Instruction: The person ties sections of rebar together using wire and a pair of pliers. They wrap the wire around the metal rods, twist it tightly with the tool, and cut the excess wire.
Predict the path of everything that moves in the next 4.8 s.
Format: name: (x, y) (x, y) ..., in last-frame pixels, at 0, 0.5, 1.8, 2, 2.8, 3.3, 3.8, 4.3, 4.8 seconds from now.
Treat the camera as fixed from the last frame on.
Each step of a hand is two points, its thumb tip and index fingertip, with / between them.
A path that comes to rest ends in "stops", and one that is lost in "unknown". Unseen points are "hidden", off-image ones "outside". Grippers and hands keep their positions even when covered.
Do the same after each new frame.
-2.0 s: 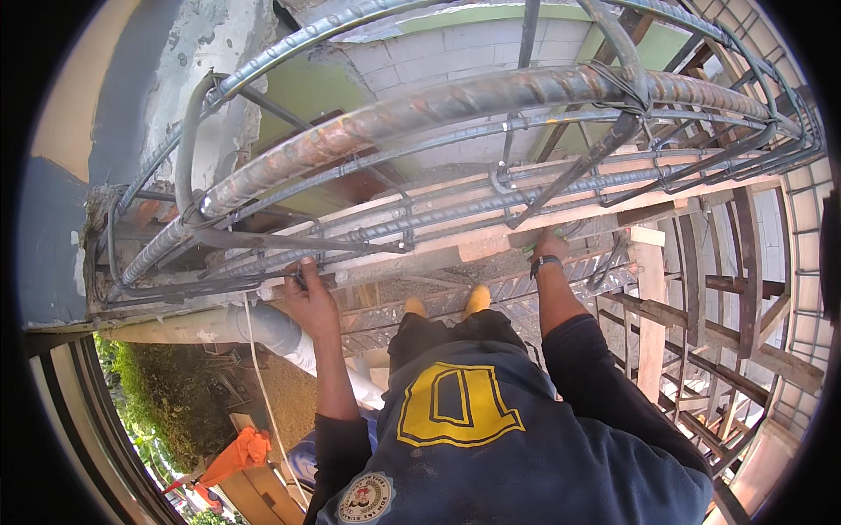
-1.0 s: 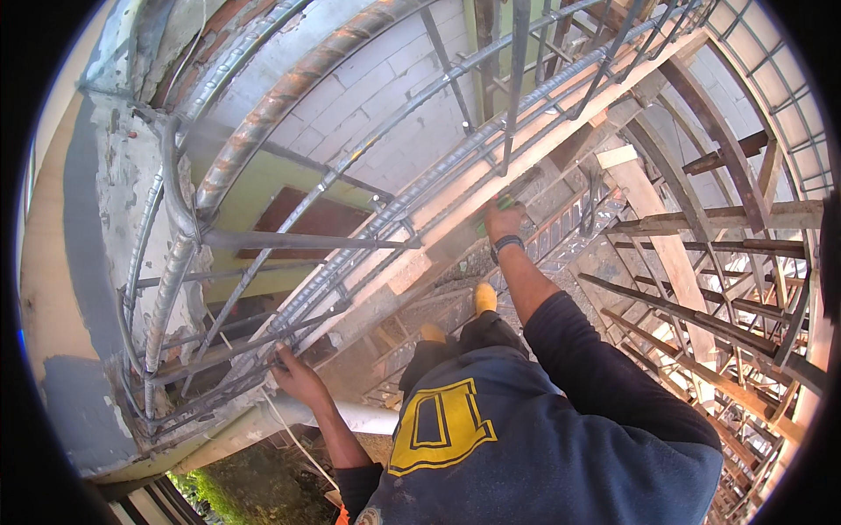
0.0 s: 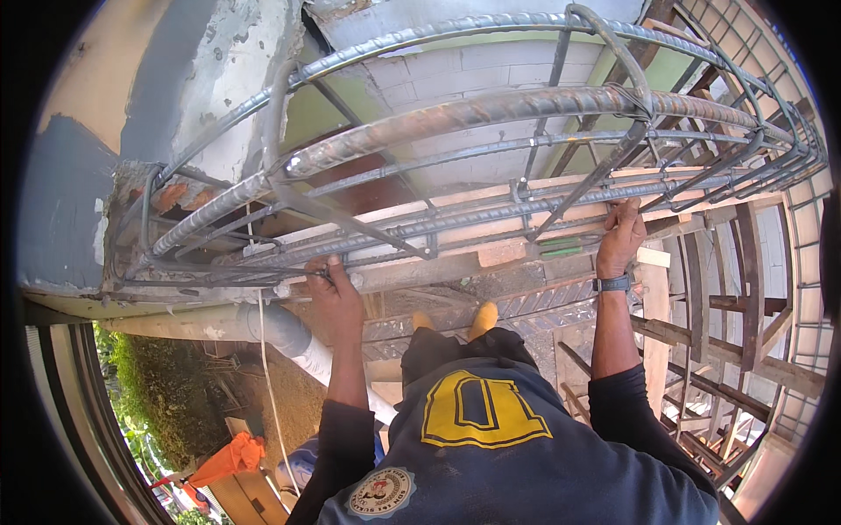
piece of thin tie wire: (323, 273) (392, 305) (370, 325) (366, 336) (366, 329) (331, 327) (308, 320) (287, 323) (277, 308)
left hand: (336, 259)/(331, 261) (390, 309)/(403, 319) (362, 326)/(368, 315) (358, 329)/(368, 321) (346, 341)/(337, 336) (323, 323)/(329, 323) (298, 315)/(302, 309) (275, 314)/(280, 308) (268, 302)/(270, 296)
right hand: (637, 200)/(612, 205) (503, 306)/(513, 287) (370, 329)/(379, 331) (363, 346)/(375, 344) (380, 298)/(387, 295) (332, 324)/(337, 325) (314, 328)/(313, 325) (294, 333)/(294, 328) (285, 324)/(288, 315)

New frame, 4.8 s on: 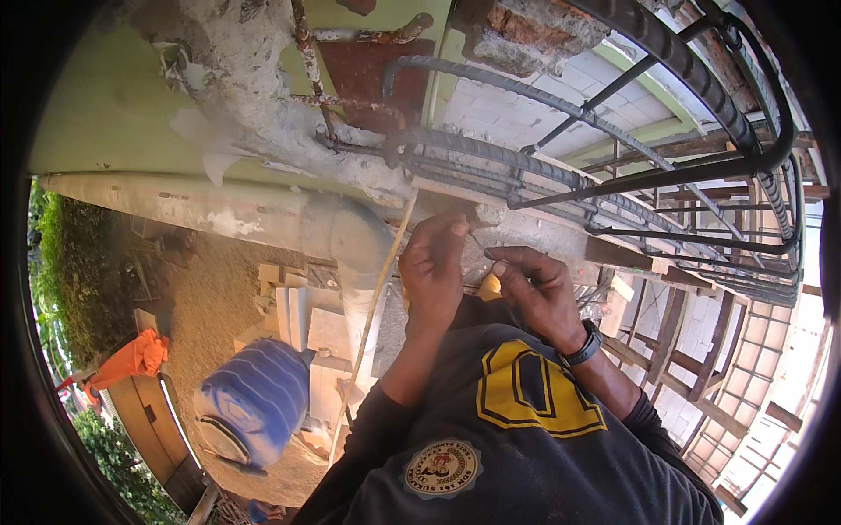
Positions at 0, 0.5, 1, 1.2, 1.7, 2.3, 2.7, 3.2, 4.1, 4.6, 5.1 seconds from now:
piece of thin tie wire: (477, 241) (462, 188) (468, 186) (480, 199) (448, 195) (428, 172) (427, 168) (430, 165) (429, 163) (431, 168) (425, 172)
left hand: (460, 227)/(456, 218) (418, 179)/(408, 170) (424, 175)/(412, 165) (422, 175)/(413, 164) (417, 176)/(406, 166) (423, 179)/(417, 158) (427, 179)/(423, 153) (432, 180)/(417, 163) (431, 174)/(417, 157) (428, 175)/(419, 162) (425, 181)/(418, 172)
right hand: (498, 271)/(492, 257) (511, 201)/(519, 197) (520, 201)/(527, 190) (512, 244)/(521, 229) (472, 220)/(473, 213) (463, 172)/(455, 149) (458, 132)/(453, 124) (461, 141)/(466, 135) (459, 129)/(461, 127) (464, 134)/(469, 135) (452, 133)/(463, 136)

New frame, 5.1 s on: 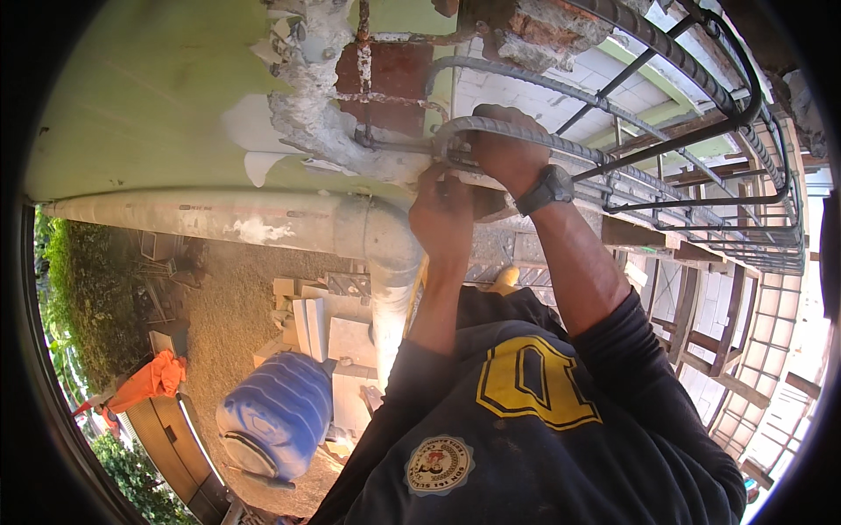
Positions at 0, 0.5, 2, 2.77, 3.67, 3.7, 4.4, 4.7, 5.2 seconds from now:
piece of thin tie wire: (449, 168) (449, 167) (461, 183) (461, 182) (452, 182) (451, 182) (440, 176) (445, 181) (447, 179)
left hand: (451, 176)/(442, 168) (450, 179)/(443, 168) (451, 181)/(456, 183) (456, 183)/(459, 184) (439, 179)/(444, 185) (440, 179)/(444, 185) (422, 174)/(442, 175) (437, 195)/(440, 185) (439, 191)/(430, 183)
right hand: (472, 130)/(482, 132) (467, 132)/(478, 134) (476, 201)/(471, 183) (469, 200)/(471, 186) (468, 201)/(465, 183) (467, 202)/(464, 184) (450, 188)/(453, 183) (451, 184)/(455, 187) (455, 183)/(455, 189)

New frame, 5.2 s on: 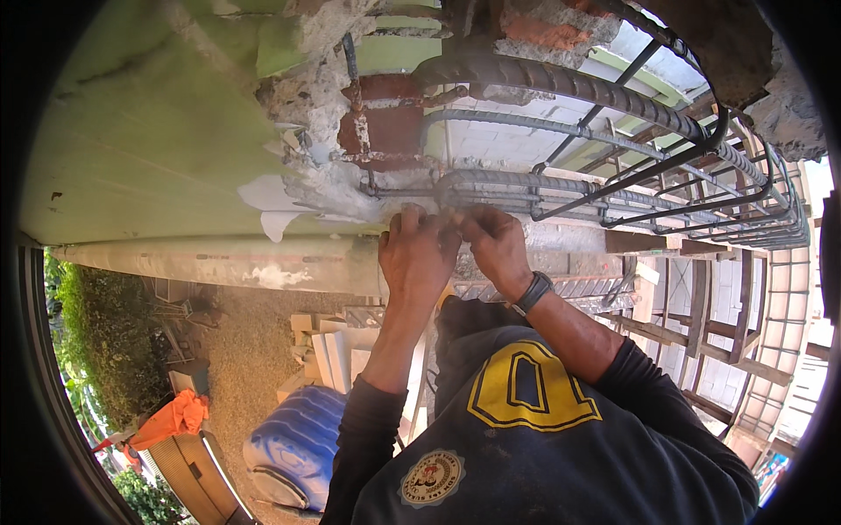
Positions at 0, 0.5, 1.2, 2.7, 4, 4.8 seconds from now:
green-handled pliers: hidden hidden (652, 251) (636, 279) (469, 285) (443, 279)
piece of thin tie wire: (452, 215) (449, 213) hidden hidden (429, 234) (412, 251)
left hand: (445, 228)/(437, 220) (452, 228)/(440, 233) (446, 241)/(436, 242) (393, 244)/(391, 257) (427, 254)/(417, 246) (438, 289)/(392, 279)
right hand: (460, 218)/(461, 223) (457, 231)/(452, 238) (633, 265)/(637, 262) (627, 272)/(623, 274) (455, 289)/(435, 268) (437, 279)/(411, 303)

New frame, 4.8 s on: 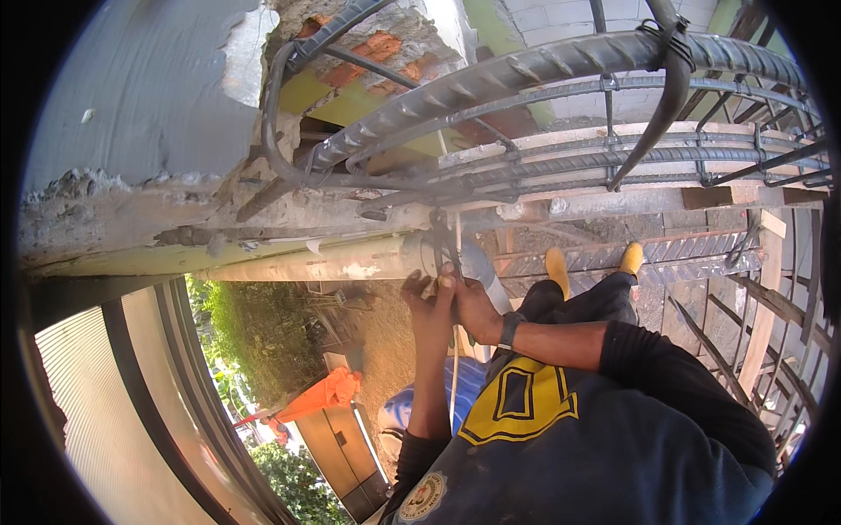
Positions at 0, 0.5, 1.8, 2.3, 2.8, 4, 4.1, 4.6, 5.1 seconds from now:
left hand: (441, 276)/(417, 268) (467, 308)/(473, 309) (461, 316)/(469, 312) (481, 302)/(447, 297) (481, 312)/(472, 318) (465, 307)/(426, 297) (463, 308)/(416, 300) (483, 314)/(462, 307) (466, 325)/(465, 308)
right hand: (453, 265)/(439, 285) (445, 275)/(448, 294) (431, 240)/(429, 272) (438, 255)/(443, 263) (434, 248)/(438, 277) (417, 272)/(428, 277) (417, 263)/(426, 280) (423, 276)/(437, 283) (426, 267)/(431, 281)

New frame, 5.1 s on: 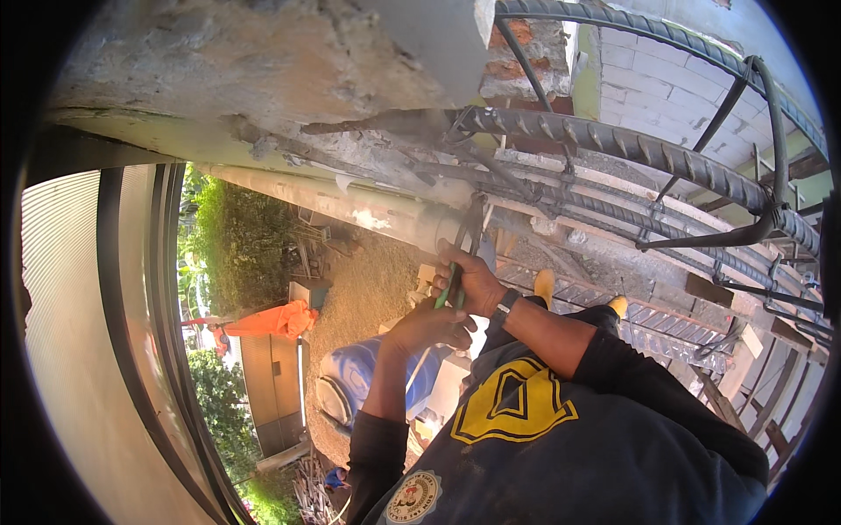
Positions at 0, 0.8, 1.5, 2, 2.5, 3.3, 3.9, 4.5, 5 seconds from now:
green-handled pliers: (460, 260) (470, 265) (554, 305) (635, 290) (619, 331) (602, 356) (786, 312) (797, 327) (788, 304)
left hand: (457, 312)/(459, 295) (492, 330)/(472, 300) (533, 303)/(513, 275) (531, 194)/(523, 189) (532, 187)/(525, 192) (525, 186)/(517, 191) (488, 177)/(483, 171) (469, 178)/(459, 162) (470, 160)/(475, 161)
right hand: (446, 245)/(443, 259) (460, 271)/(453, 266) (562, 328)/(555, 298) (630, 310)/(633, 296) (612, 344)/(617, 320) (606, 370)/(597, 346) (796, 303)/(795, 319) (791, 308)/(805, 306) (794, 297)/(793, 298)

